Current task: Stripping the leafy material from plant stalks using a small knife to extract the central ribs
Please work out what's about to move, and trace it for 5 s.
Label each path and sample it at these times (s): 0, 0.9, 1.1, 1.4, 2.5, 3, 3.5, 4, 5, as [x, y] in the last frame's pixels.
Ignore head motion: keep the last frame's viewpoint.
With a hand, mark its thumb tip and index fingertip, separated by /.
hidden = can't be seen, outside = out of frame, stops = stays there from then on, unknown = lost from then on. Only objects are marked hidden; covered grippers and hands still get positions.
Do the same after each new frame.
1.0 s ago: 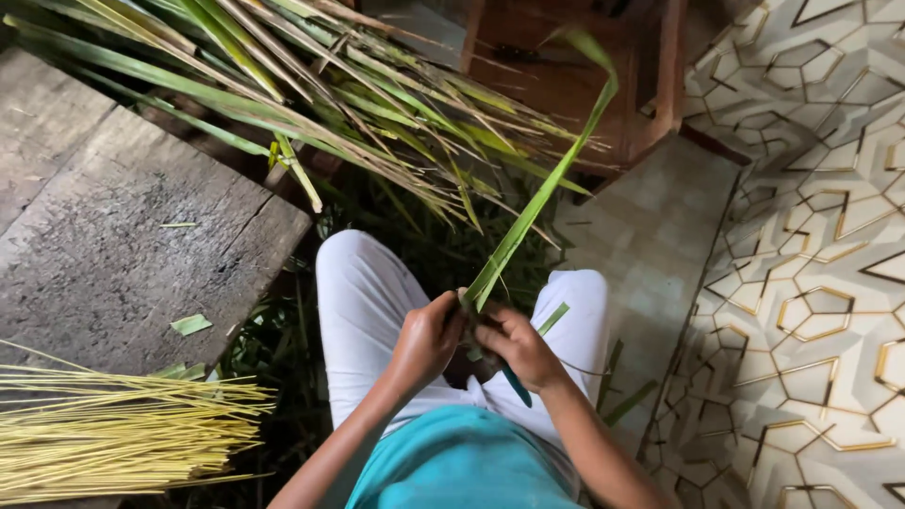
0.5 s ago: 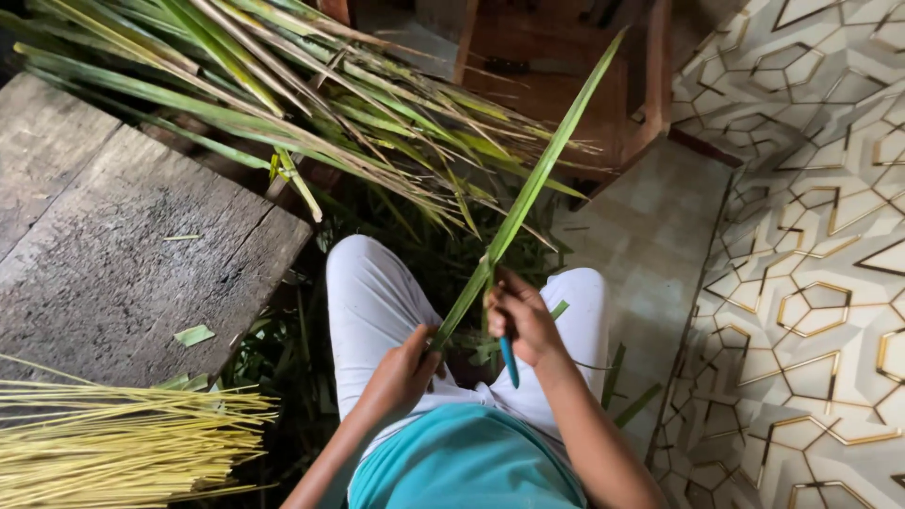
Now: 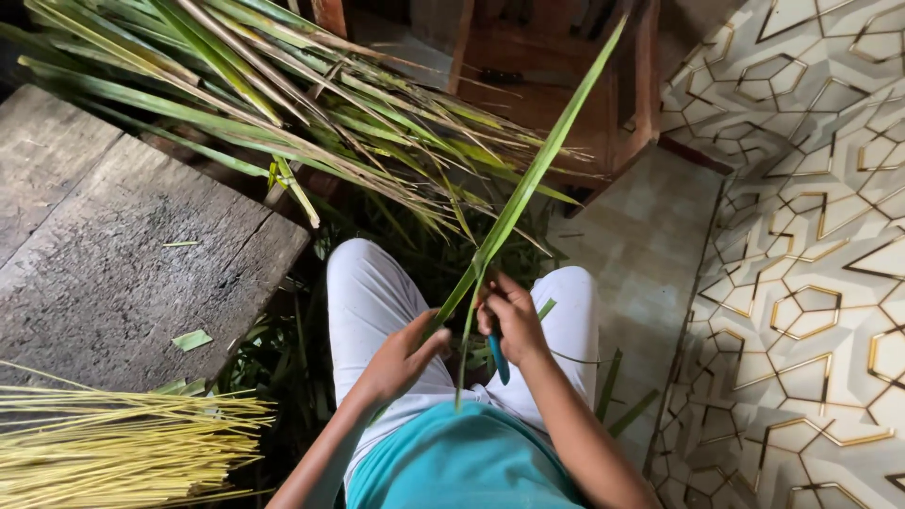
small knife with blue handle: [492, 332] [491, 319] [482, 331] [484, 332] [531, 282] [471, 329] [487, 314] [463, 355] [471, 349]
long green palm leaf with central rib: [520, 201] [497, 232] [487, 236] [478, 246] [457, 291] [426, 301] [408, 285] [456, 289] [452, 303]
left hand: [452, 336]/[447, 315] [417, 351]/[423, 331] [421, 353]/[424, 318] [436, 334]/[442, 322] [386, 359]/[396, 347] [419, 339]/[420, 319] [403, 305]/[401, 297] [434, 311]/[437, 294] [433, 302]/[428, 321]
right hand: [478, 289]/[477, 279] [481, 284]/[479, 266] [472, 291]/[470, 273] [477, 290]/[476, 274] [534, 248]/[537, 218] [454, 289]/[468, 257] [475, 286]/[498, 254] [447, 314]/[439, 287] [448, 319]/[446, 324]

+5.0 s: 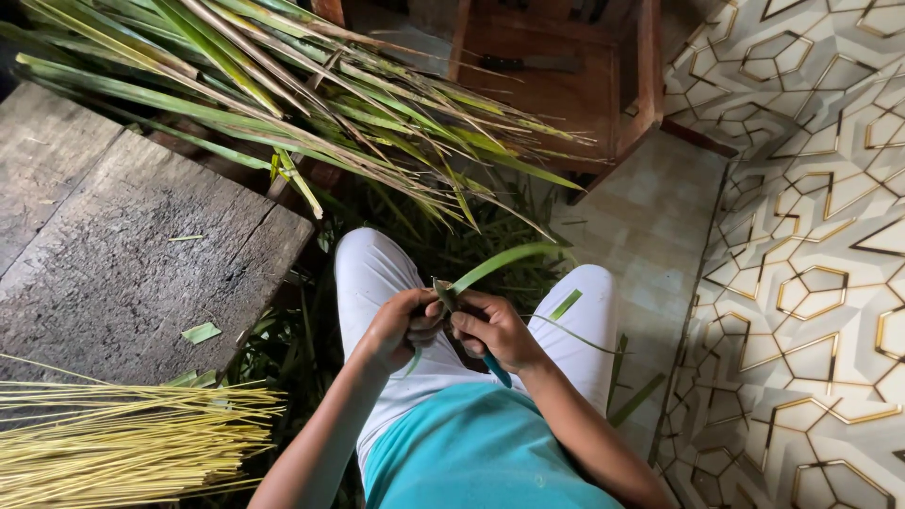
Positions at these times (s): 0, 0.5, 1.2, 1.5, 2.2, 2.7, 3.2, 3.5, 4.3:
small knife with blue handle: [472, 336] [476, 324] [529, 265] [536, 250] [464, 326] [512, 284] [467, 343] [476, 334] [473, 344]
long green palm leaf with central rib: [452, 291] [447, 299] [427, 278] [429, 261] [448, 253] [456, 272] stops
left hand: [433, 291]/[428, 311] [426, 300]/[422, 319] [373, 318]/[370, 334] [356, 296]/[355, 312] [427, 286]/[434, 295] [421, 335]/[421, 322] [430, 309]/[431, 326] [430, 316]/[428, 333] [434, 309]/[440, 333]
right hand: [448, 307]/[447, 312] [458, 298]/[448, 275] [522, 231]/[519, 200] [537, 219]/[549, 190] [442, 300]/[435, 270] [501, 247]/[496, 217] [447, 315]/[437, 282] [452, 303]/[439, 280] [450, 317]/[439, 288]

